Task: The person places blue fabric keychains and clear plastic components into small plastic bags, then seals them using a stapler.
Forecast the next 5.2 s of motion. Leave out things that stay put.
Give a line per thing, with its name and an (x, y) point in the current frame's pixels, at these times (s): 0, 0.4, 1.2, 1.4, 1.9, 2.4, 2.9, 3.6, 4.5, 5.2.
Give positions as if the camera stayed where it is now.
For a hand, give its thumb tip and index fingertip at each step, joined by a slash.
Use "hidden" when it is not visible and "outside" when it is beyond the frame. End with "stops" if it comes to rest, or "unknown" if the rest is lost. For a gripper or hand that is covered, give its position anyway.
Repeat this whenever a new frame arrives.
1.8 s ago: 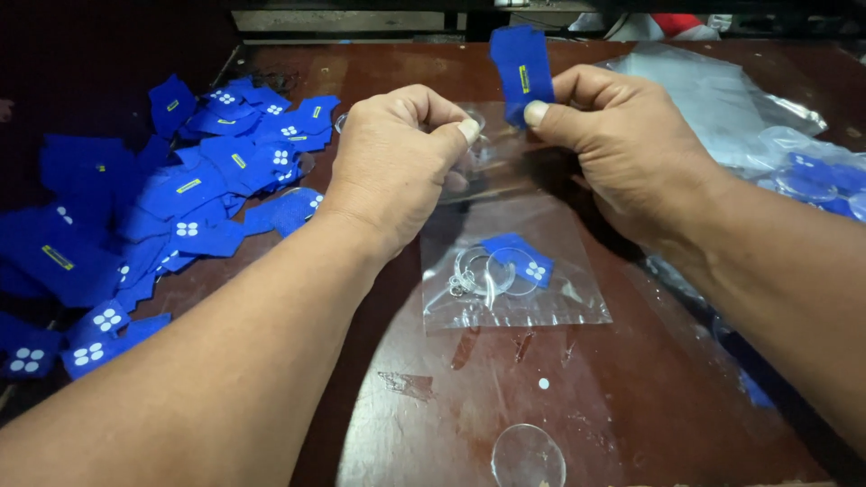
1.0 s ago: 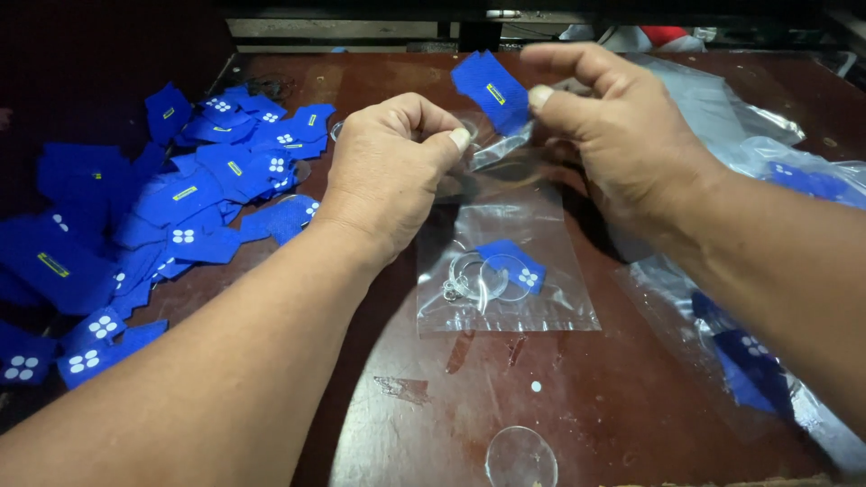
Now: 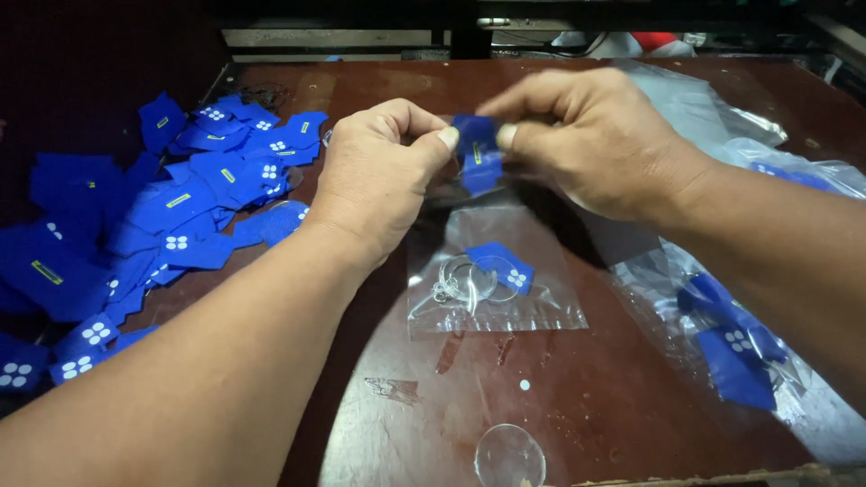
blue fabric piece with yellow label: (478, 154) (476, 151) (498, 93) (492, 120) (487, 171) (487, 148) (524, 134) (525, 168) (500, 188) (505, 169)
clear plastic bag with keychain parts: (490, 237) (488, 234) (496, 177) (494, 178) (493, 178) (487, 148) (522, 127) (536, 141) (506, 150) (511, 132)
left hand: (452, 137)/(454, 147) (453, 135)/(455, 145) (464, 116)/(456, 128) (460, 158)/(458, 151) (473, 150)/(468, 165) (464, 107)/(454, 117) (476, 135)/(466, 151) (506, 187)/(480, 150) (487, 127)/(478, 157) (486, 162)/(478, 163)
right hand: (487, 136)/(468, 125) (480, 139)/(467, 130) (515, 72)/(512, 64) (510, 78)/(517, 86) (511, 82)/(510, 53) (515, 132)/(533, 141) (564, 62)/(560, 91) (555, 55)/(539, 88) (534, 141)/(530, 162) (537, 143)/(537, 150)

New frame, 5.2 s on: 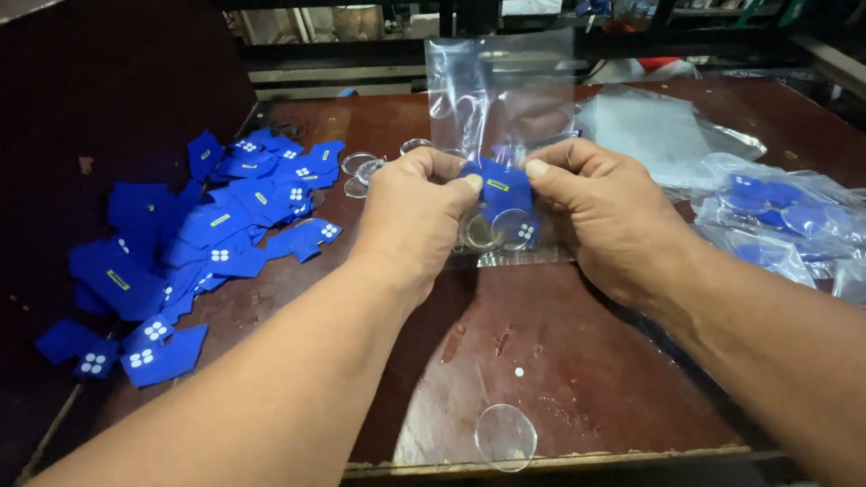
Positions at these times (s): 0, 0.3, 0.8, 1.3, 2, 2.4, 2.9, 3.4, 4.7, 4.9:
blue fabric piece with yellow label: (498, 187) (500, 205) (502, 197) (498, 216) (493, 212) (485, 211) (474, 207) (488, 219) (491, 247) (488, 247)
clear plastic bag with keychain parts: (502, 156) (507, 172) (514, 165) (511, 184) (497, 186) (481, 209) (478, 217) (491, 230) (502, 228) (493, 241)
left hand: (481, 182)/(474, 182) (476, 206)/(476, 191) (478, 192)/(474, 196) (479, 177)/(475, 200) (466, 177)/(473, 189) (458, 183)/(478, 185) (482, 132)/(480, 178) (469, 176)/(469, 183) (455, 155)/(456, 164) (439, 165)/(452, 161)
right hand: (525, 164)/(525, 170) (524, 175)/(530, 184) (537, 169)/(541, 159) (521, 180)/(521, 180) (525, 192)/(530, 143) (507, 207)/(481, 164) (490, 204)/(478, 178) (500, 162)/(494, 134) (524, 197)/(506, 186) (517, 199)/(497, 160)

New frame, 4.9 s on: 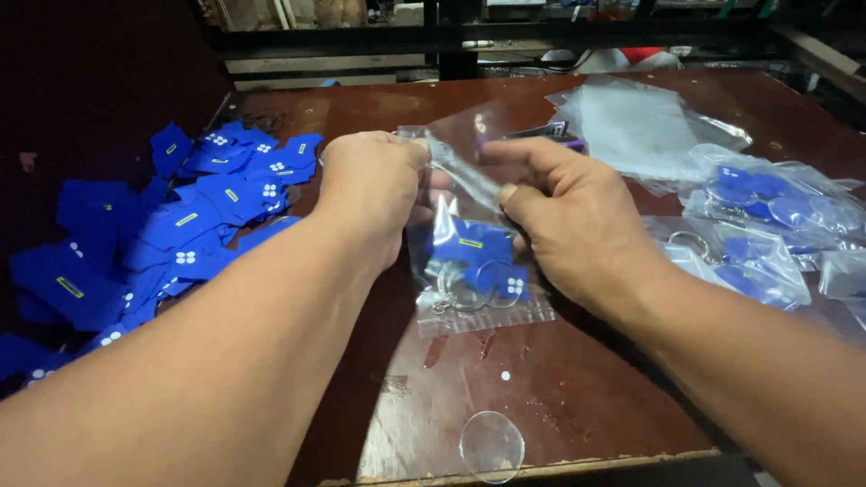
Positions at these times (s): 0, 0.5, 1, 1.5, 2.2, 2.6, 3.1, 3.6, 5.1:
blue fabric piece with yellow label: (471, 243) (464, 241) (462, 249) (472, 235) (477, 245) (476, 244) (479, 245) (467, 221) (470, 223)
left hand: (419, 157)/(432, 153) (406, 104)/(431, 164) (459, 195)/(460, 179) (471, 191)/(459, 186) (471, 212)/(464, 202) (467, 211)/(463, 202) (469, 202)/(464, 197) (443, 182)/(435, 182) (424, 190)/(454, 162)
right hand: (501, 192)/(479, 152) (500, 196)/(467, 174) (534, 120)/(495, 149) (476, 165)/(494, 171) (478, 156)/(484, 152) (480, 156)/(490, 151) (478, 153)/(493, 150) (484, 189)/(483, 175) (486, 175)/(489, 181)

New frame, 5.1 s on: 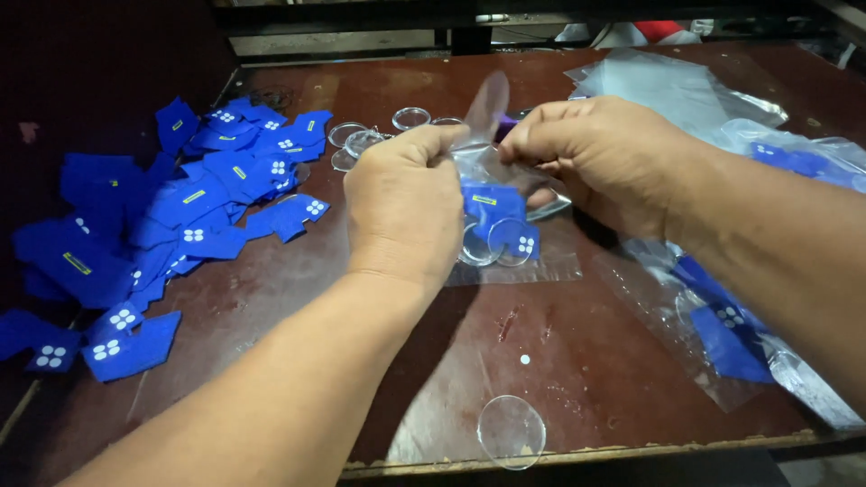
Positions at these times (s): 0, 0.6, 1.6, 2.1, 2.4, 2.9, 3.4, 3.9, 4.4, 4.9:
blue fabric piece with yellow label: (487, 202) (503, 210) (486, 205) (481, 215) (483, 219) (484, 222) (485, 186) (495, 196) (502, 170) (500, 189)
clear plastic bag with keychain parts: (501, 216) (516, 222) (497, 222) (498, 227) (503, 235) (496, 242) (494, 199) (505, 211) (516, 200) (510, 218)
left hand: (440, 166)/(472, 137) (468, 179)/(494, 160) (460, 178)/(464, 178) (462, 166)/(465, 169) (483, 174)/(505, 146) (466, 156)/(458, 153) (468, 152)/(469, 161) (472, 174)/(488, 169) (470, 170)/(492, 136) (509, 158)/(496, 165)
right hand: (505, 151)/(509, 157) (513, 170)/(508, 158) (495, 174)/(500, 168) (503, 178)/(507, 155) (505, 186)/(511, 154) (499, 183)/(504, 171) (521, 156)/(520, 138) (514, 167)/(512, 156) (542, 158)/(524, 141) (524, 166)/(510, 148)

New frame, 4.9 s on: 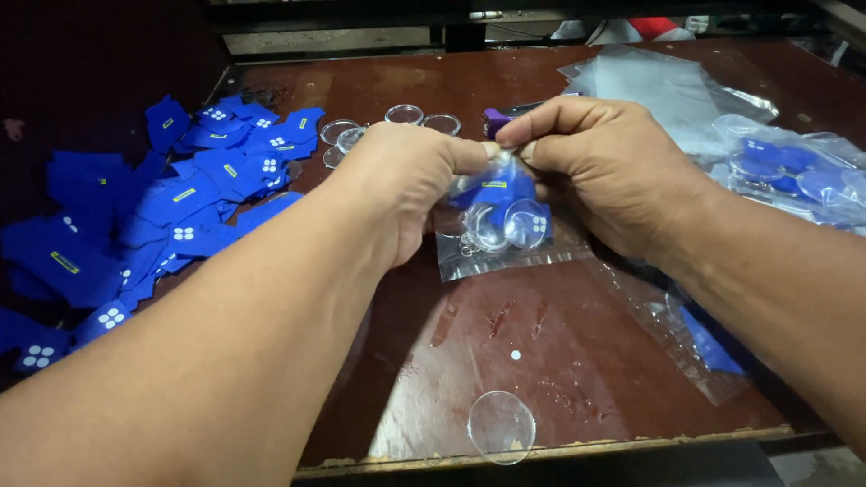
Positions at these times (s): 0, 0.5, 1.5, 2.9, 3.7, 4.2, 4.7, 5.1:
blue fabric piece with yellow label: (494, 185) (488, 191) (483, 190) (478, 194) (473, 197) (480, 192) (481, 189) (483, 182)
clear plastic bag with keychain parts: (505, 214) (498, 214) (493, 210) (490, 211) (487, 213) (492, 207) (494, 211) (503, 208)
left hand: (503, 154)/(490, 161) (478, 161)/(473, 162) (466, 171)/(467, 166) (473, 146)/(465, 166) (456, 142)/(455, 162) (467, 162)/(474, 158) (467, 163)/(484, 140) (460, 162)/(479, 137)
right hand: (518, 162)/(504, 144) (497, 144)/(505, 152) (494, 147)/(497, 155) (494, 144)/(505, 153) (494, 148)/(500, 158) (499, 157)/(505, 152) (512, 160)/(500, 138) (523, 159)/(503, 143)

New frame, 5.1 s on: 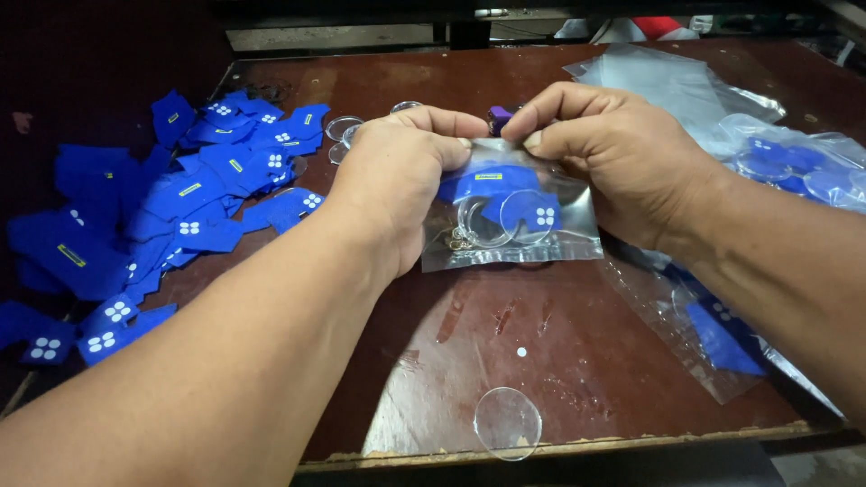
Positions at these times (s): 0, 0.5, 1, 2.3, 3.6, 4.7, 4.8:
blue fabric piece with yellow label: (489, 179) (496, 190) (501, 193) (484, 188) (489, 197) (502, 207) (502, 206)
purple and black stapler: (505, 118) (505, 118) (505, 118) (521, 114) (558, 54) (521, 80) (515, 83)
left hand: (466, 158)/(486, 133) (491, 139)/(495, 142) (480, 165)/(483, 171) (475, 157)/(468, 164) (475, 159)/(470, 174) (492, 163)/(480, 182) (492, 161)/(480, 180)
right hand: (529, 156)/(510, 139) (533, 164)/(516, 148) (520, 110)/(507, 126) (536, 108)/(535, 77) (526, 48)/(575, 83) outside/(553, 75) outside/(554, 75)

